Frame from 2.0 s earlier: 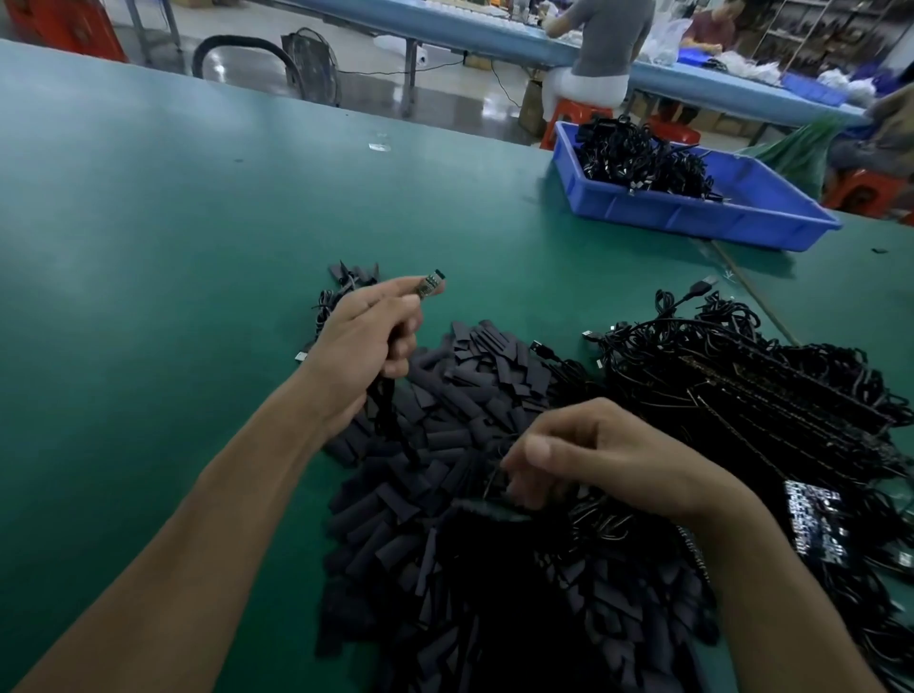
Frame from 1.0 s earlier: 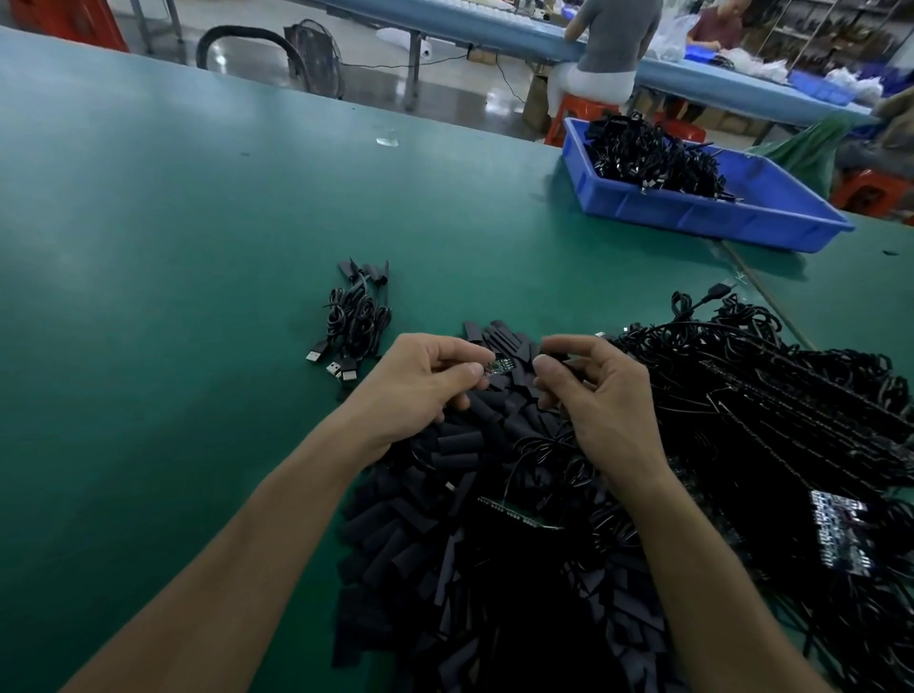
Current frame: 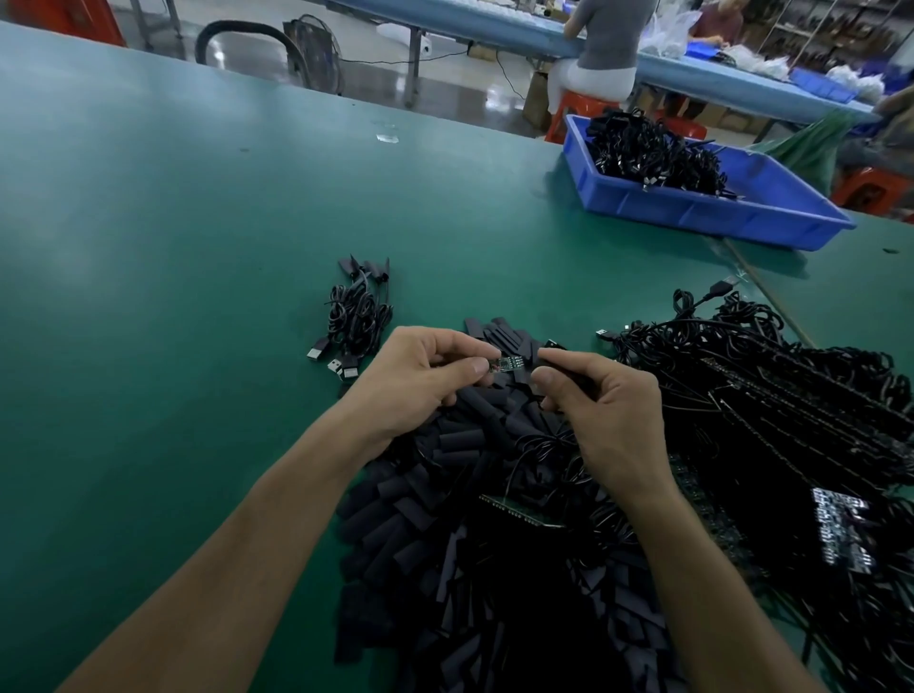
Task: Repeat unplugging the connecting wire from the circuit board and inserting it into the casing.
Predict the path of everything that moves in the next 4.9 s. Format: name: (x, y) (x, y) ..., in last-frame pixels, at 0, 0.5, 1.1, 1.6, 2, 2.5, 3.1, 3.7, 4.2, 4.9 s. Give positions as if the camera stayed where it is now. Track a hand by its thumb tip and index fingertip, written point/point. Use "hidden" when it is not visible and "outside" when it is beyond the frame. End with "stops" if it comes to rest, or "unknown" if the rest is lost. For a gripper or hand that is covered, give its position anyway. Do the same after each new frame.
black USB cable with small circuit board: (497, 367) (500, 376) (504, 382) (502, 383) (504, 382) (503, 387) (496, 381) (492, 377) (475, 376) (358, 266)
black sleeve casing: (560, 372) (554, 377) (542, 383) (540, 385) (547, 386) (539, 388) (527, 366) (519, 357) (571, 337) hidden
green circuit board strip with attached cables: (520, 512) (520, 512) (520, 512) (520, 512) (520, 512) (520, 512) (520, 512) (520, 512) (520, 512) (521, 475)
left hand: (481, 363)/(498, 356) (483, 371)/(504, 365) (497, 380)/(496, 373) (496, 379)/(484, 398) (491, 381)/(487, 399) (496, 386)/(491, 404) (489, 380)/(492, 398) (493, 380)/(498, 396) (486, 405)/(482, 379) (363, 268)/(362, 278)
right hand: (533, 371)/(539, 348) (525, 381)/(527, 347) (515, 395)/(521, 372) (511, 398)/(521, 369) (525, 392)/(526, 375) (521, 392)/(521, 382) (528, 368)/(550, 345) (508, 375)/(539, 332) (581, 343)/(593, 323) (489, 495)/(490, 460)

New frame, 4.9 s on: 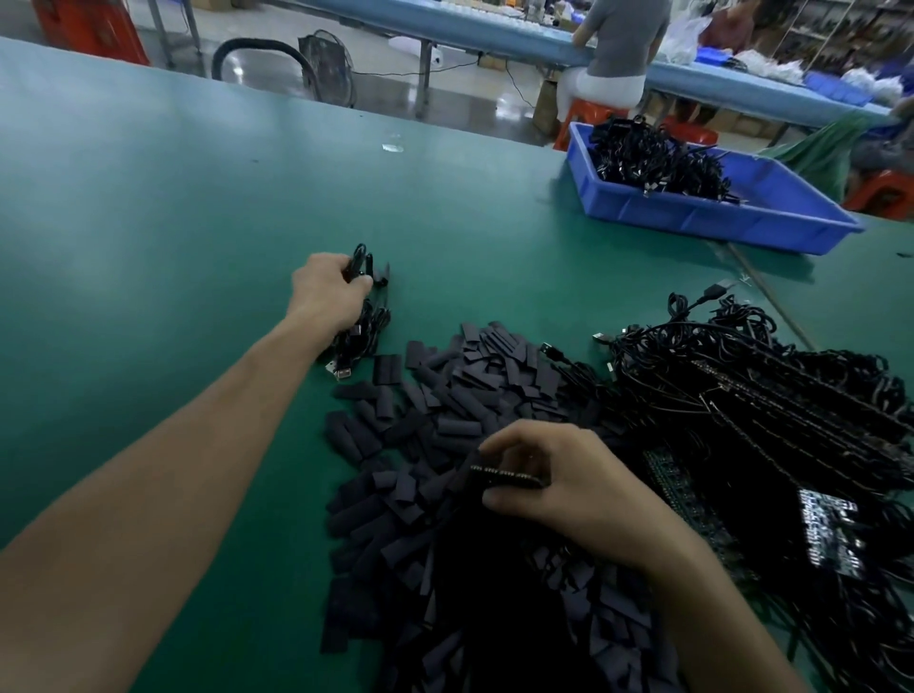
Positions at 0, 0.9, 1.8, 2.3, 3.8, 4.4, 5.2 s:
green circuit board strip with attached cables: (508, 474) (539, 380) (545, 379) (556, 390) (486, 505) stops
black USB cable with small circuit board: hidden (517, 378) (525, 377) (534, 388) (469, 321) (476, 347) (487, 358)
left hand: (363, 273)/(362, 283) (538, 394)/(523, 393) (544, 398)/(521, 392) (552, 400)/(544, 400) (457, 333)/(470, 318) (466, 348)/(479, 334) (477, 357)/(491, 346)
right hand: (477, 494)/(478, 459) (540, 378)/(531, 385) (545, 371)/(531, 384) (557, 381)/(540, 390) (495, 432)/(498, 393) (530, 373)/(517, 361) (527, 358)/(528, 350)

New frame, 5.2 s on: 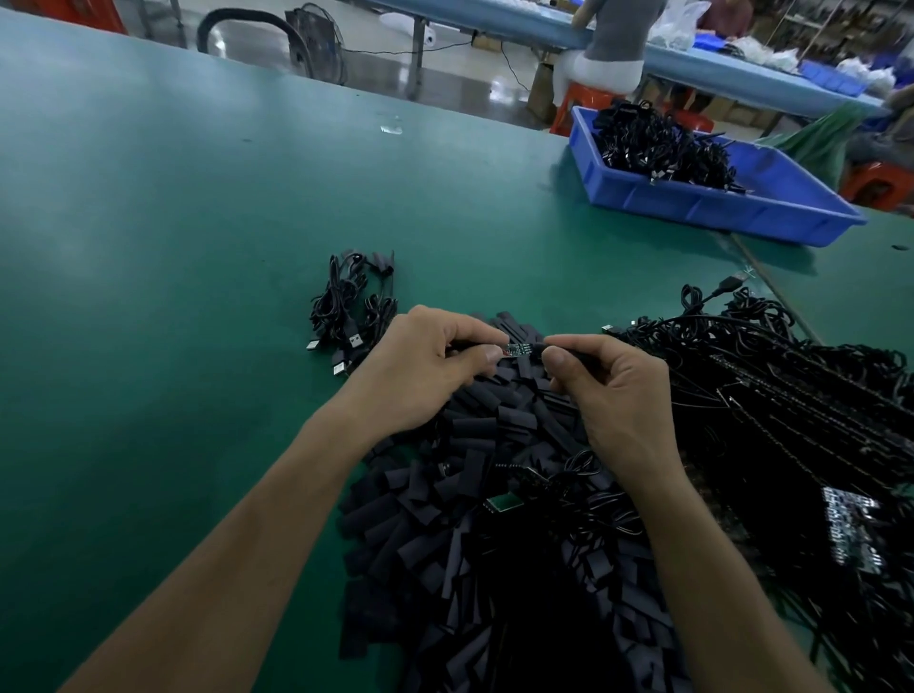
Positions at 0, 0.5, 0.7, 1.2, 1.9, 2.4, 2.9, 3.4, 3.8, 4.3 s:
black sleeve casing: (557, 353) (554, 357) (550, 362) (540, 363) (545, 365) (545, 363) (544, 365) (541, 365) (538, 364) (528, 338)
left hand: (493, 349)/(506, 337) (480, 339)/(502, 342) (478, 340)/(503, 346) (483, 350)/(505, 346) (497, 344)/(491, 377) (492, 356)/(493, 374) (496, 355)/(494, 377) (499, 358)/(492, 380) (496, 362)/(501, 383) (500, 356)/(508, 372)
right hand: (544, 351)/(547, 342) (534, 365)/(536, 339) (530, 375)/(529, 346) (518, 369)/(523, 342) (527, 371)/(528, 345) (521, 363)/(520, 350) (527, 363)/(524, 352) (522, 364)/(522, 348) (515, 368)/(518, 340) (530, 341)/(548, 317)

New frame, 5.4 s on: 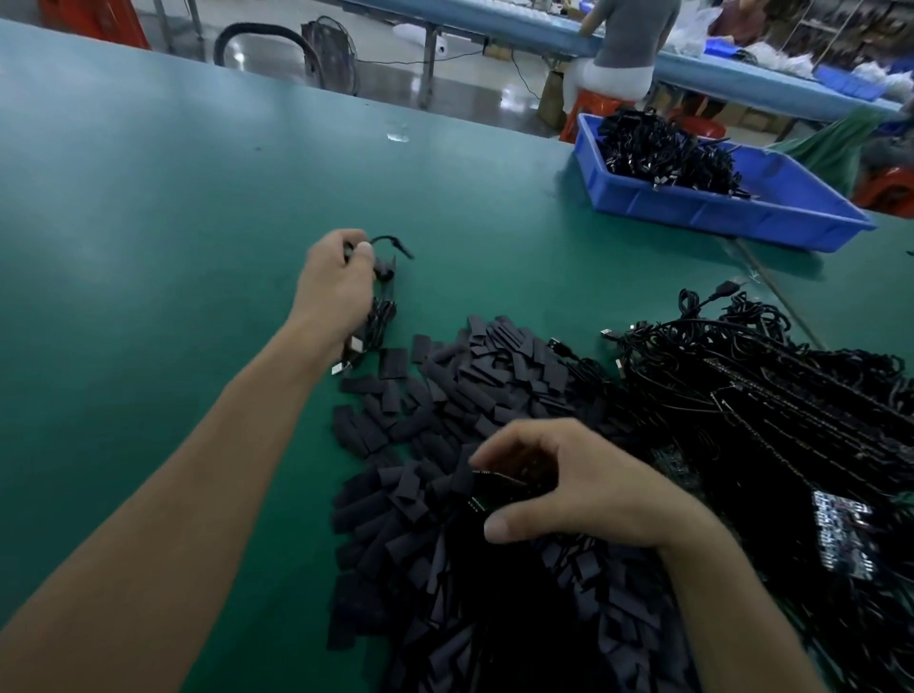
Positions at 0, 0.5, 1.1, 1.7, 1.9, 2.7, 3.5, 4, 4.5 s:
green circuit board strip with attached cables: (494, 486) (516, 424) (594, 382) (543, 422) (570, 400) (550, 386) hidden hidden hidden
black USB cable with small circuit board: (360, 257) (369, 285) (375, 305) hidden hidden hidden hidden hidden hidden
black USB cable with small circuit board: hidden hidden (480, 452) (491, 443) (488, 448) (461, 330) (486, 343) (492, 355) (499, 357)
black sleeve casing: hidden hidden hidden hidden hidden hidden (545, 337) (555, 364) (556, 363)
left hand: (360, 245)/(367, 240) (387, 268)/(356, 243) (541, 375)/(518, 389) (488, 449)/(511, 428) (493, 443)/(506, 421) (443, 277)/(449, 279) (473, 347)/(506, 333) (484, 360)/(497, 347) (485, 359)/(499, 352)
right hand: (480, 528)/(470, 467) (513, 420)/(501, 431) (609, 365)/(606, 371) (535, 410)/(542, 409) (563, 377)/(567, 381) (550, 373)/(545, 391) (546, 353)/(542, 346) (544, 373)/(538, 353) (542, 366)/(542, 350)

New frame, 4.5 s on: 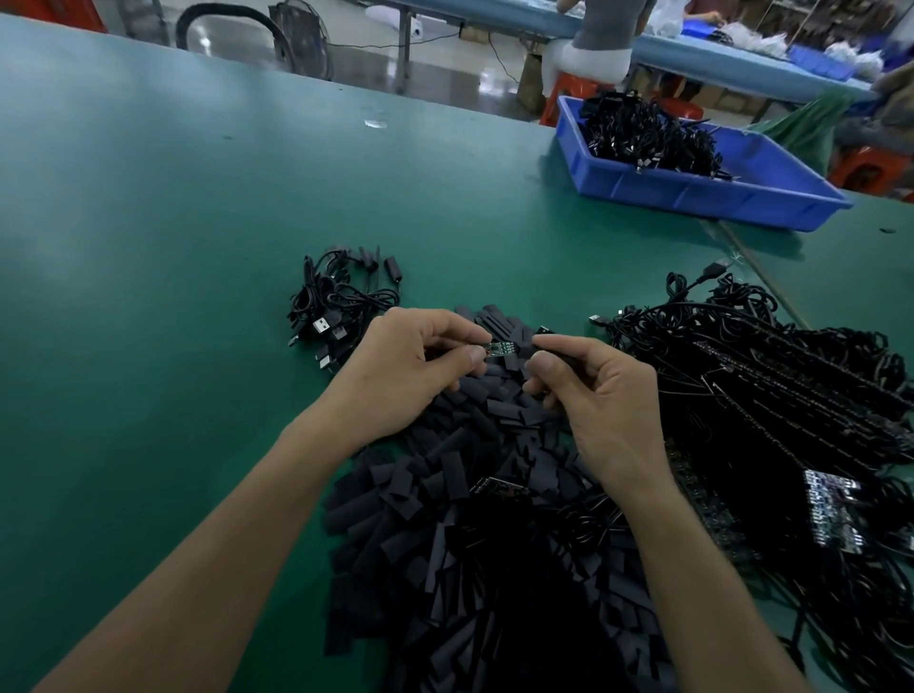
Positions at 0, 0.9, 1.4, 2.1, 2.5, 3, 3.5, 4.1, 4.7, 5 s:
black USB cable with small circuit board: (488, 349) (492, 362) (500, 370) (494, 365) (497, 368) (497, 368) (493, 372) (486, 355) (470, 341) (347, 233)
black sleeve casing: (547, 353) (532, 363) (536, 371) (532, 370) (533, 372) (531, 374) (522, 365) (518, 335) (544, 326) (372, 192)
left hand: (474, 351)/(489, 343) (478, 361)/(498, 355) (495, 362)/(473, 385) (485, 360)/(489, 396) (490, 362)/(492, 399) (492, 358)/(488, 403) (492, 364)/(492, 406) (487, 354)/(500, 390) (463, 369)/(469, 341) (353, 249)/(354, 226)
right hand: (533, 356)/(533, 340) (512, 374)/(515, 345) (516, 372)/(513, 352) (521, 372)/(516, 359) (521, 372)/(514, 359) (510, 376)/(510, 356) (516, 366)/(536, 328) (506, 348)/(539, 307) (549, 335)/(584, 303) (470, 510)/(461, 465)

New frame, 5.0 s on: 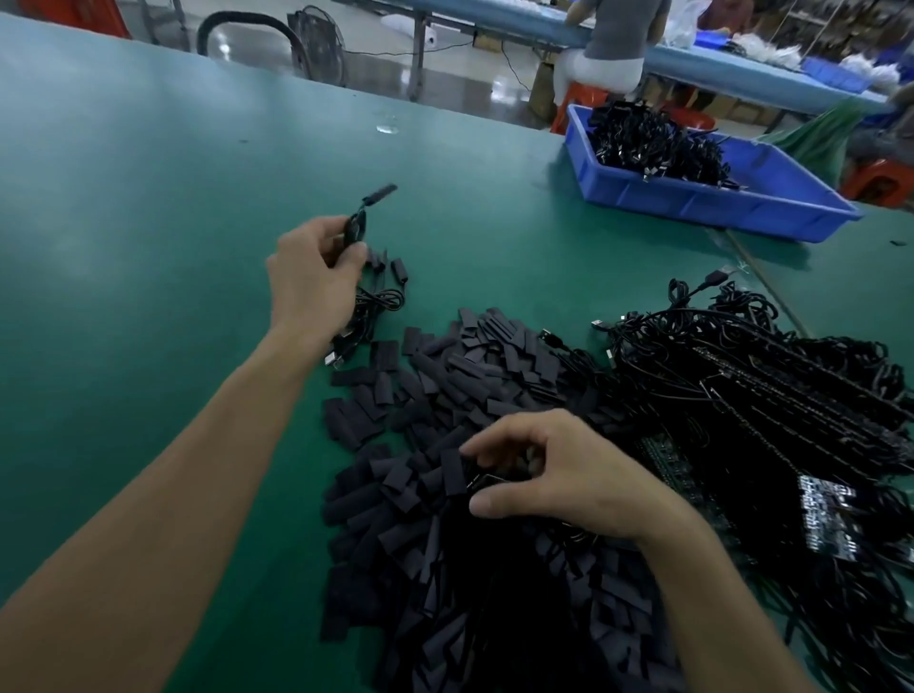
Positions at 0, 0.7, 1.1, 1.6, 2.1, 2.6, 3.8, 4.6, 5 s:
black USB cable with small circuit board: (354, 233) (343, 285) hidden hidden hidden hidden hidden hidden hidden
black USB cable with small circuit board: (486, 481) (548, 375) (546, 375) (441, 300) (454, 293) (482, 319) (507, 350) (506, 362) (505, 362)
black USB cable with small circuit board: hidden (565, 380) (565, 380) (673, 371) (466, 472) stops
black sleeve casing: hidden hidden hidden hidden hidden (529, 406) (559, 353) (538, 367) (549, 368)
left hand: (360, 249)/(362, 227) (561, 392)/(534, 386) (559, 398)/(539, 401) (428, 248)/(440, 254) (443, 296)/(456, 275) (468, 330)/(476, 323) (495, 354)/(498, 352) (500, 368)/(501, 357) (497, 357)/(485, 378)
right hand: (466, 503)/(458, 460) (564, 368)/(549, 351) (560, 371)/(558, 375) (683, 337)/(685, 350) (532, 408)/(540, 387) (504, 412)/(510, 402) (539, 349)/(544, 338) (522, 372)/(517, 346) (531, 369)/(527, 347)

